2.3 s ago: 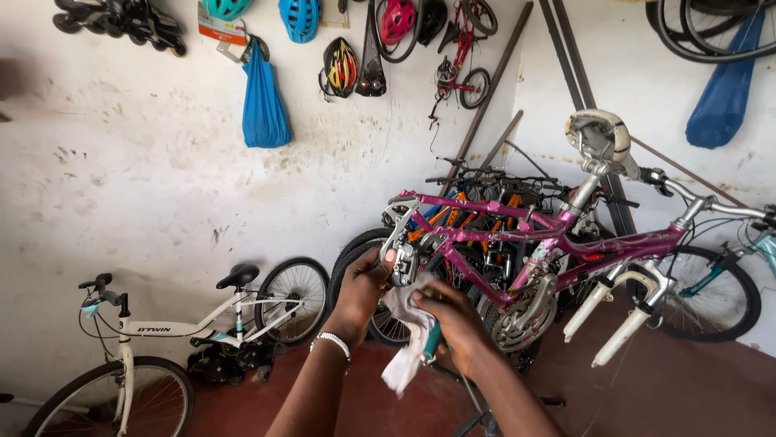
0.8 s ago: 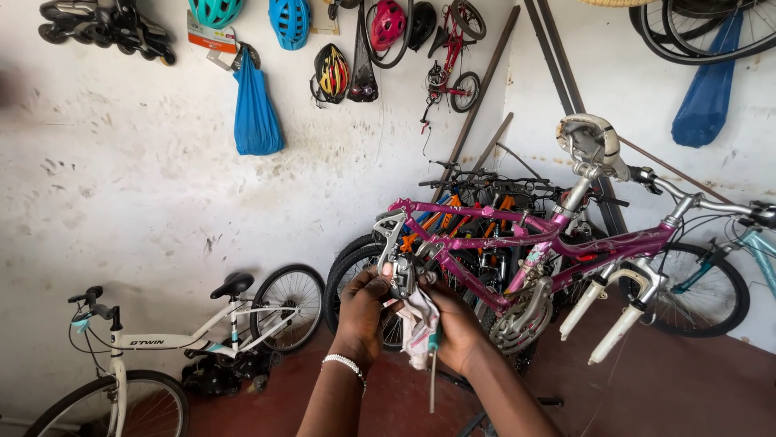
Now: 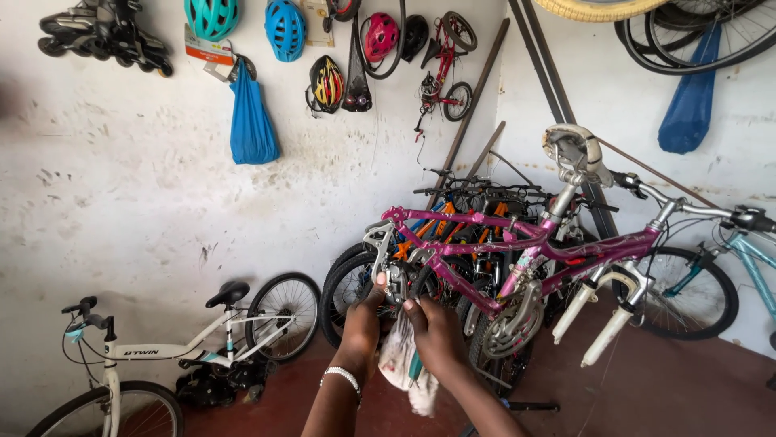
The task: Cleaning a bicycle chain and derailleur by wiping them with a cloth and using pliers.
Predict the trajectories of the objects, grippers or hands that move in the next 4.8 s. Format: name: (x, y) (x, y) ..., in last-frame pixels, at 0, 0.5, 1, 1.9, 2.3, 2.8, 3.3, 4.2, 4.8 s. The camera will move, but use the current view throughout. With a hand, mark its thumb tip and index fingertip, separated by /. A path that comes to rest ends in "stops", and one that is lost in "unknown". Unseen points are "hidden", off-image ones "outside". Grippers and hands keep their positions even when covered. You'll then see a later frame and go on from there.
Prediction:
white stained cloth: (406, 364) (416, 335) (414, 324) (413, 328) (426, 347) (455, 342) (446, 369) outside outside
teal-handled tool: (416, 365) (425, 352) (447, 329) (442, 332) (444, 345) (464, 343) (482, 367) outside outside
silver rear derailleur: (394, 279) (400, 279) (396, 281) (392, 286) (398, 279) (403, 264) (408, 267) (411, 260) hidden
left hand: (376, 286)/(399, 299) (384, 286)/(376, 290) (382, 289)/(380, 300) (379, 292)/(380, 305) (383, 283)/(376, 274) (386, 267)/(397, 268) (391, 261)/(401, 265) (493, 431)/(489, 414) outside
right hand: (410, 303)/(414, 325) (429, 302)/(428, 289) (420, 276)/(413, 278) (422, 282)/(415, 280) (424, 289)/(416, 299) (458, 282)/(453, 286) (464, 310)/(453, 318) (543, 417)/(537, 418) outside

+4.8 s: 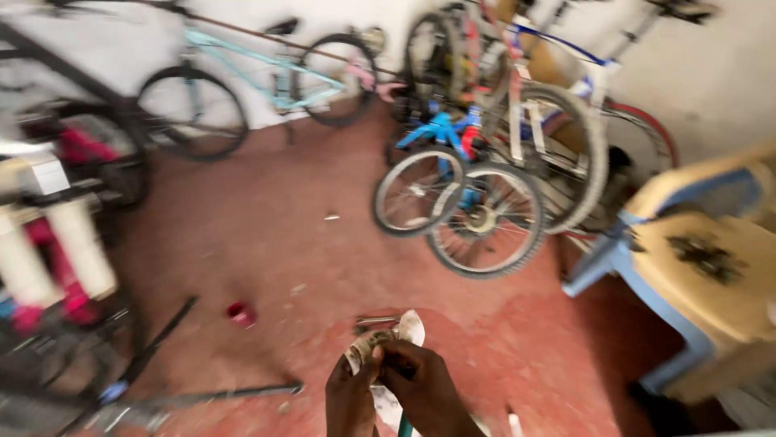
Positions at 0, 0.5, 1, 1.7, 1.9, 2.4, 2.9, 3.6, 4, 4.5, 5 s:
white stained cloth: (386, 358) (514, 319) (555, 297) (649, 273) (665, 271) (646, 294) (682, 272) (634, 221) (499, 286) (438, 329) outside
teal-handled tool: (405, 425) hidden hidden (637, 296) (661, 295) (756, 303) (771, 252) (729, 241) (570, 300) (516, 342) outside
bicycle chain: (706, 257) (706, 257) (706, 257) (706, 257) (733, 260) (738, 241) (755, 224) (703, 181) (522, 255) (473, 323) outside
left hand: (372, 357)/(375, 348) (488, 340)/(494, 323) unknown
right hand: (379, 372)/(371, 360) (521, 331)/(516, 325) (547, 310)/(543, 309) (669, 292)/(691, 282) (678, 281)/(721, 271) (702, 263)/(721, 263) outside/(767, 234) (752, 209)/(745, 218) (568, 265)/(551, 265) (486, 300)/(489, 315) outside

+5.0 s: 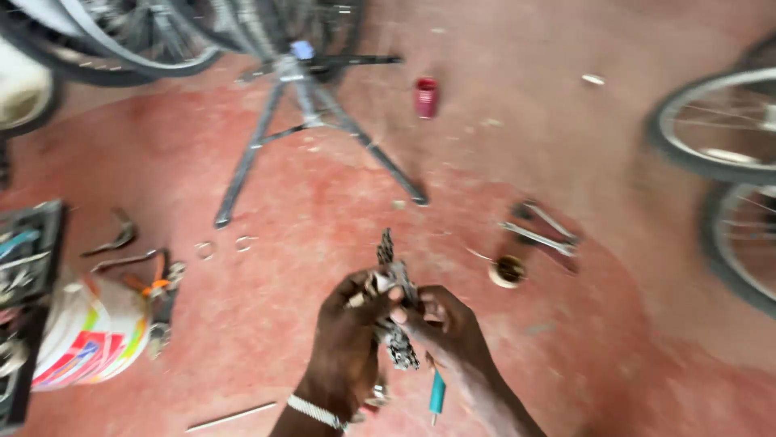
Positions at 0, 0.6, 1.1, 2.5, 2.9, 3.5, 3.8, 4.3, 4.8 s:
white stained cloth: (376, 291) (312, 360) (253, 434) (192, 425) stops
teal-handled tool: (436, 393) (347, 373) (311, 391) hidden hidden hidden hidden hidden hidden
bicycle chain: (395, 303) (284, 320) (227, 344) (194, 422) (127, 411) (135, 433) (138, 357) (144, 335) (153, 357)
small grey rag: hidden hidden hidden hidden hidden (160, 340) (190, 336) (223, 286) (175, 301)
left hand: (394, 292)/(387, 266) (287, 355)/(287, 321) (219, 318)/(225, 309) (162, 367)/(169, 358) (101, 369)/(117, 358) (130, 354)/(145, 342) (145, 358)/(160, 352) (133, 355)/(146, 353) (168, 358)/(191, 379)
right hand: (404, 314)/(406, 301) (325, 318)/(319, 322) (267, 333)/(273, 342) (345, 389)/(333, 377) (322, 365)/(321, 359) (167, 375)/(172, 313) (189, 339)/(182, 322) (222, 282)/(221, 263) (182, 290)/(178, 279)

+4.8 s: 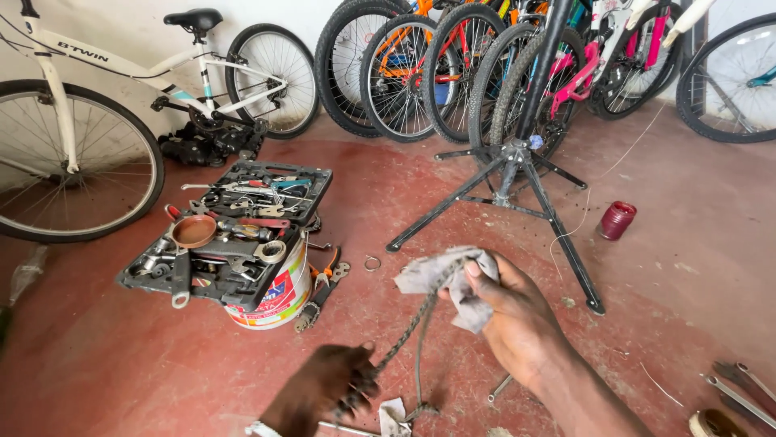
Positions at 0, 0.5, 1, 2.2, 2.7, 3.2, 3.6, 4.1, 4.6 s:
bicycle chain: (415, 323) (411, 369) (409, 296) (405, 293) (431, 311) (424, 279) (422, 277) (396, 275) (411, 263)
small grey rag: (451, 282) (484, 361) (432, 340) (430, 333) (447, 317) (468, 292) (450, 327) (436, 285) (455, 254)
left hand: (365, 344)/(374, 377) (373, 345)/(385, 341) (396, 292)/(403, 259) (407, 300)/(404, 284) (402, 389)/(390, 335) (397, 317)/(400, 308) (411, 276)/(421, 269) (401, 303)/(401, 294) (352, 421)/(351, 422)
right hand: (472, 272)/(459, 264) (498, 301)/(465, 328) (446, 307)/(441, 321) (422, 318)/(416, 295) (451, 294)/(440, 271) (472, 263)/(458, 240) (430, 319)/(418, 288) (412, 273)/(407, 258) (446, 218)/(443, 195)

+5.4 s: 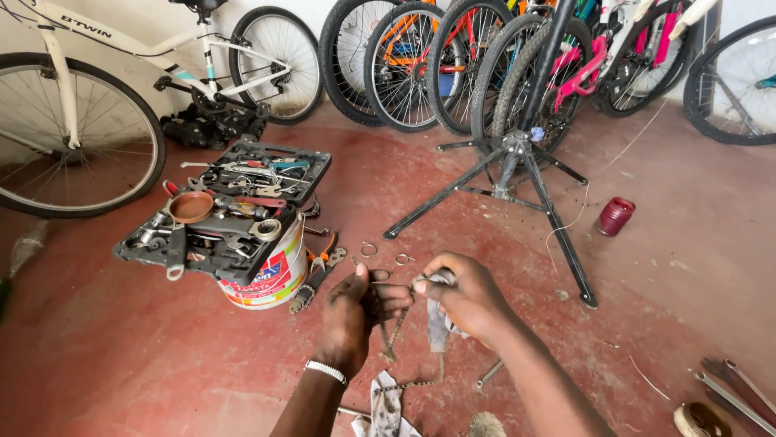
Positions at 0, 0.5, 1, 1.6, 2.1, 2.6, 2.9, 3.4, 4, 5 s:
bicycle chain: (400, 318) (410, 319) (393, 342) (412, 310) (442, 349) (429, 349) (435, 354) (424, 350) (415, 282) (416, 267)
small grey rag: (440, 313) (434, 285) (430, 296) (414, 277) (449, 290) (416, 289) (425, 277) (443, 298) (442, 296) (422, 320)
left hand: (358, 270)/(385, 279) (401, 306)/(390, 290) (397, 280)/(410, 281) (372, 274)/(444, 277) (428, 299)/(452, 287) (429, 300)/(436, 287) (439, 317)/(444, 298) (435, 293)/(425, 279) (425, 279)/(432, 269) (414, 270)/(418, 257)
right hand: (423, 290)/(425, 283) (418, 265)/(417, 256) (450, 263)/(448, 251) (413, 279)/(410, 266) (494, 249)/(460, 258) (426, 287)/(410, 255) (442, 271)/(438, 271) (434, 268)/(421, 284) (471, 240)/(434, 256) (440, 274)/(415, 282)

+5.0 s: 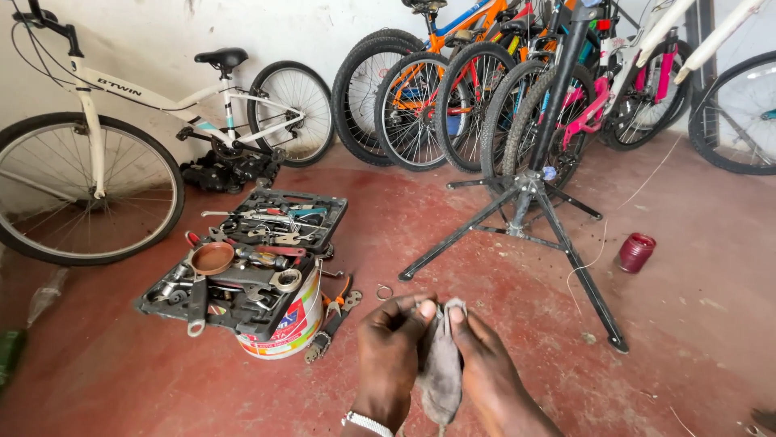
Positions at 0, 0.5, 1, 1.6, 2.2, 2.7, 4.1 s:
bicycle chain: (434, 310) (439, 313) (427, 306) (416, 311) (403, 322) (403, 338) (407, 326)
small grey rag: (441, 364) (448, 375) (450, 365) (436, 381) (438, 369) (420, 399) (431, 376)
left hand: (433, 313)/(436, 300) (423, 293)/(429, 286) (402, 276)/(405, 265) (398, 292)/(409, 286) (378, 307)/(372, 296) (382, 304)/(396, 304) (385, 304)/(405, 293)
right hand: (458, 316)/(433, 324) (459, 343)/(450, 352) (454, 354)/(448, 350) (447, 349)/(428, 348) (446, 339)/(429, 348) (426, 365)/(410, 360) (436, 348)/(423, 353)

